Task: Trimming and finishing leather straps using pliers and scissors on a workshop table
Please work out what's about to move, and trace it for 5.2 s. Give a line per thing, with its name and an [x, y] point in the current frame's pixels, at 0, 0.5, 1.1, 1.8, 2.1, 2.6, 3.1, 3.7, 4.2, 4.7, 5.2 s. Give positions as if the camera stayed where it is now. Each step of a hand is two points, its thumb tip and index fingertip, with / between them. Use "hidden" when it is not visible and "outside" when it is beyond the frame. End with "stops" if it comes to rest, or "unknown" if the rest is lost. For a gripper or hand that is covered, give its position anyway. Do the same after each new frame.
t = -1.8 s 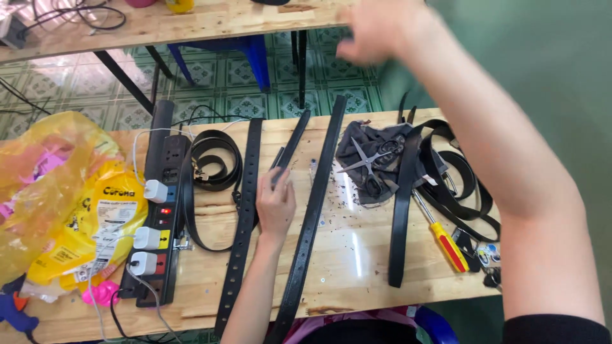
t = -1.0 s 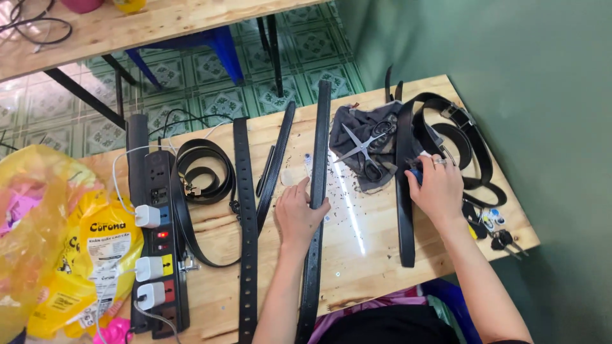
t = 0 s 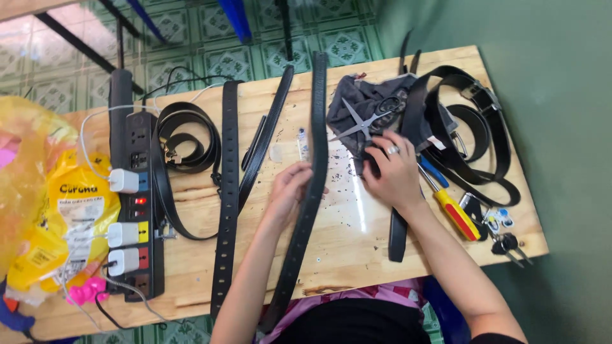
black leather strap with a square end: [315, 186] [309, 181] [315, 190] [315, 190] [315, 189] [298, 190] [298, 186] [300, 185] [301, 182] stops
black-handled scissors: [364, 125] [364, 125] [364, 125] [364, 125] [364, 125] [364, 125] [362, 131] [389, 129] [367, 147] [352, 157] [352, 160]
left hand: [311, 172]/[316, 167] [311, 169]/[313, 158] [317, 194]/[319, 161] [315, 194]/[319, 162] [315, 194]/[319, 162] [306, 164]/[300, 147] [295, 165]/[300, 151] [296, 168]/[306, 163] [299, 168]/[306, 163] [297, 164]/[303, 159] [296, 162]/[304, 158]
right hand: [367, 162]/[367, 147] [368, 170]/[362, 170] [323, 80]/[321, 43] [326, 79]/[314, 43] [326, 76]/[314, 40] [326, 142]/[325, 137] [366, 152]/[367, 141] [387, 150]/[398, 124] [375, 157]/[368, 144] [366, 165]/[354, 145] [360, 172]/[348, 149]

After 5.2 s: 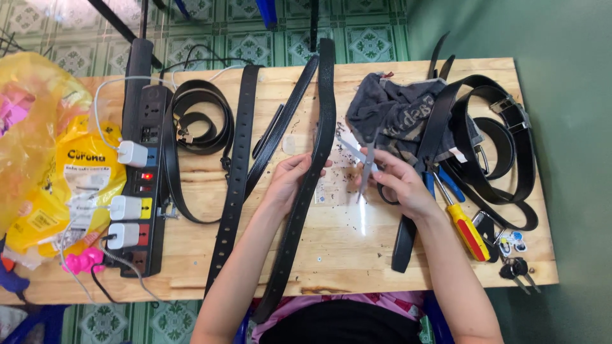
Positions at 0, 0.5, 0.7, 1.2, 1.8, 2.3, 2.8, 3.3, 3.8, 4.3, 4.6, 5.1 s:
black leather strap with a square end: [312, 177] [313, 176] [313, 176] [314, 182] [308, 187] [310, 186] [310, 183] [316, 187] [319, 182] [318, 182] [319, 186] [317, 189]
black-handled scissors: [368, 163] [358, 169] [356, 171] [333, 171] [326, 187] [335, 201] [356, 200] [402, 160] [380, 144] [383, 141] [402, 114] [328, 89]
left hand: [310, 158]/[318, 155] [314, 157]/[321, 152] [317, 158]/[322, 152] [318, 154]/[325, 155] [321, 158]/[323, 157] [322, 165]/[323, 168] [319, 162]/[321, 162] [328, 173]/[324, 164] [319, 165]/[319, 159] [321, 166]/[319, 159] stops
right hand: [374, 177]/[364, 151] [370, 182]/[357, 166] [368, 183]/[357, 169] [364, 184]/[353, 176] [357, 189]/[347, 173] [357, 191]/[344, 184] [360, 192]/[361, 169] [398, 175]/[404, 138] [384, 167]/[373, 145] [390, 168]/[380, 151] [401, 135]/[410, 112] unknown

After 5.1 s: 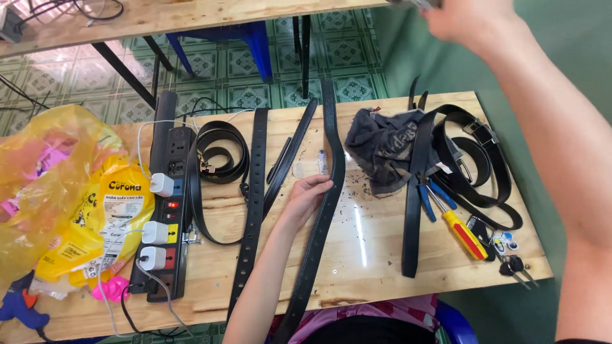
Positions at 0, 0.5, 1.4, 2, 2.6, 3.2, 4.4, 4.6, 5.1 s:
black leather strap with a square end: [329, 204] [328, 200] [324, 183] [328, 184] [328, 188] [324, 189] [324, 197] [324, 198] [319, 199]
black-handled scissors: [346, 103] [238, 45] [368, 168] [362, 181] [362, 183] [371, 175] [368, 170] stops
left hand: [332, 187]/[330, 177] [330, 181]/[330, 176] [319, 177]/[326, 170] [320, 182]/[325, 172] [321, 181]/[326, 172] [329, 178]/[326, 169] [327, 188]/[324, 173] [327, 188]/[324, 173] [321, 184]/[323, 167]

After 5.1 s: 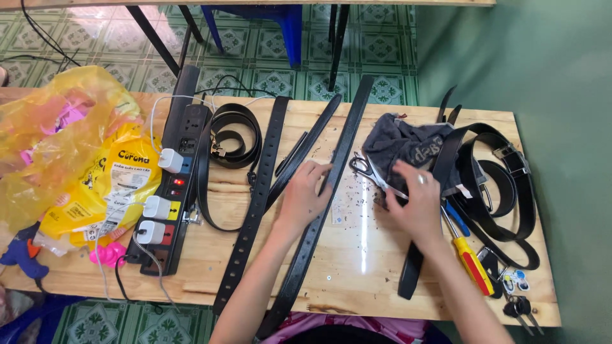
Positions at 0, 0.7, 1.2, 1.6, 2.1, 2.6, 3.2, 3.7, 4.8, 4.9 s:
black-handled scissors: [380, 181] [384, 187] [384, 187] [384, 187] [384, 187] [384, 187] [384, 187] [386, 183] [368, 190] [369, 190]
left hand: [329, 187]/[333, 169] [297, 142]/[291, 148] [298, 144]/[295, 152] [295, 147]/[292, 156] [293, 142]/[291, 149] [295, 142]/[291, 150] [313, 164]/[312, 161] [345, 197]/[342, 177] [327, 170]/[332, 161] [328, 170]/[333, 162]
right hand: [387, 190]/[393, 168] [406, 122]/[417, 131] [406, 134]/[412, 143] [406, 137]/[409, 145] [415, 129]/[419, 140] [408, 131]/[413, 142] [397, 155]/[405, 161] [384, 197]/[395, 185] [369, 203]/[365, 193] [369, 204]/[365, 193]

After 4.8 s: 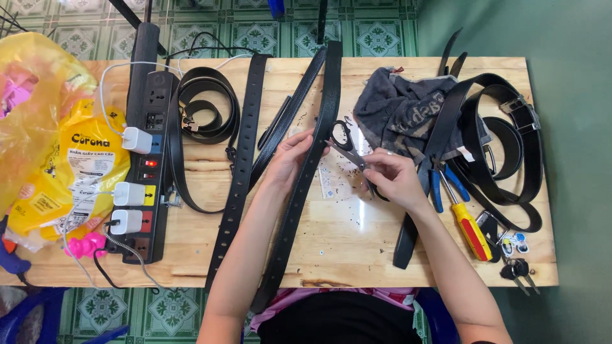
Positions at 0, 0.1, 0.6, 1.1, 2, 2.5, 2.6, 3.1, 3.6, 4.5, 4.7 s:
black leather strap with a square end: [306, 174] [307, 175] [311, 171] [308, 175] [308, 176] [313, 174] [313, 174] [318, 172] [318, 174] [323, 164] [324, 166]
black-handled scissors: [357, 161] [357, 161] [353, 161] [355, 166] [357, 167] [360, 167] [360, 168] [363, 170] [361, 172] [363, 171] [383, 169]
left hand: [312, 138]/[317, 128] [314, 139]/[319, 129] [323, 142]/[321, 131] [330, 145]/[329, 132] [326, 144]/[327, 132] [331, 148]/[330, 134] [330, 147]/[330, 135] [329, 153]/[332, 138] [330, 154]/[332, 143] [330, 152]/[326, 137] [336, 152]/[333, 138]
right hand: [360, 174]/[355, 163] [360, 174]/[355, 163] [361, 176]/[356, 165] [355, 181]/[349, 169] [362, 173]/[354, 168] [363, 173]/[357, 167] [362, 175]/[354, 166] [367, 178]/[356, 165] [366, 181]/[355, 170] [369, 182]/[357, 169] [385, 169]/[377, 150]

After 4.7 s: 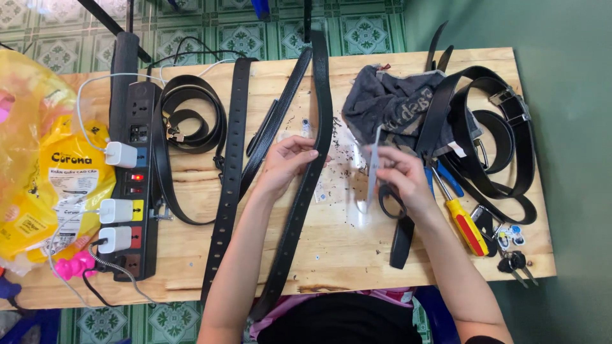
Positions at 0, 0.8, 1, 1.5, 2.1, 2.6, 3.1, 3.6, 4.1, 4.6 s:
black leather strap with a square end: [313, 172] [329, 177] [347, 185] [318, 167] [325, 171] [334, 174] [323, 183] [307, 182] [304, 177] [304, 193]
black-handled scissors: [374, 170] [391, 133] stops
left hand: [325, 156]/[321, 141] [326, 172]/[328, 159] [338, 184]/[342, 172] [315, 155]/[315, 133] [321, 160]/[321, 140] [338, 160]/[337, 150] [335, 166]/[333, 159] [306, 198]/[305, 188] [297, 198]/[295, 183] [320, 194]/[302, 167]
right hand: [376, 170]/[367, 151] [388, 151]/[404, 126] [391, 146]/[400, 127] [353, 173]/[351, 149] [346, 182]/[335, 159] [351, 177]/[341, 154] [348, 179]/[335, 159] [337, 187]/[326, 167] [347, 180]/[332, 169] [337, 189]/[322, 170]

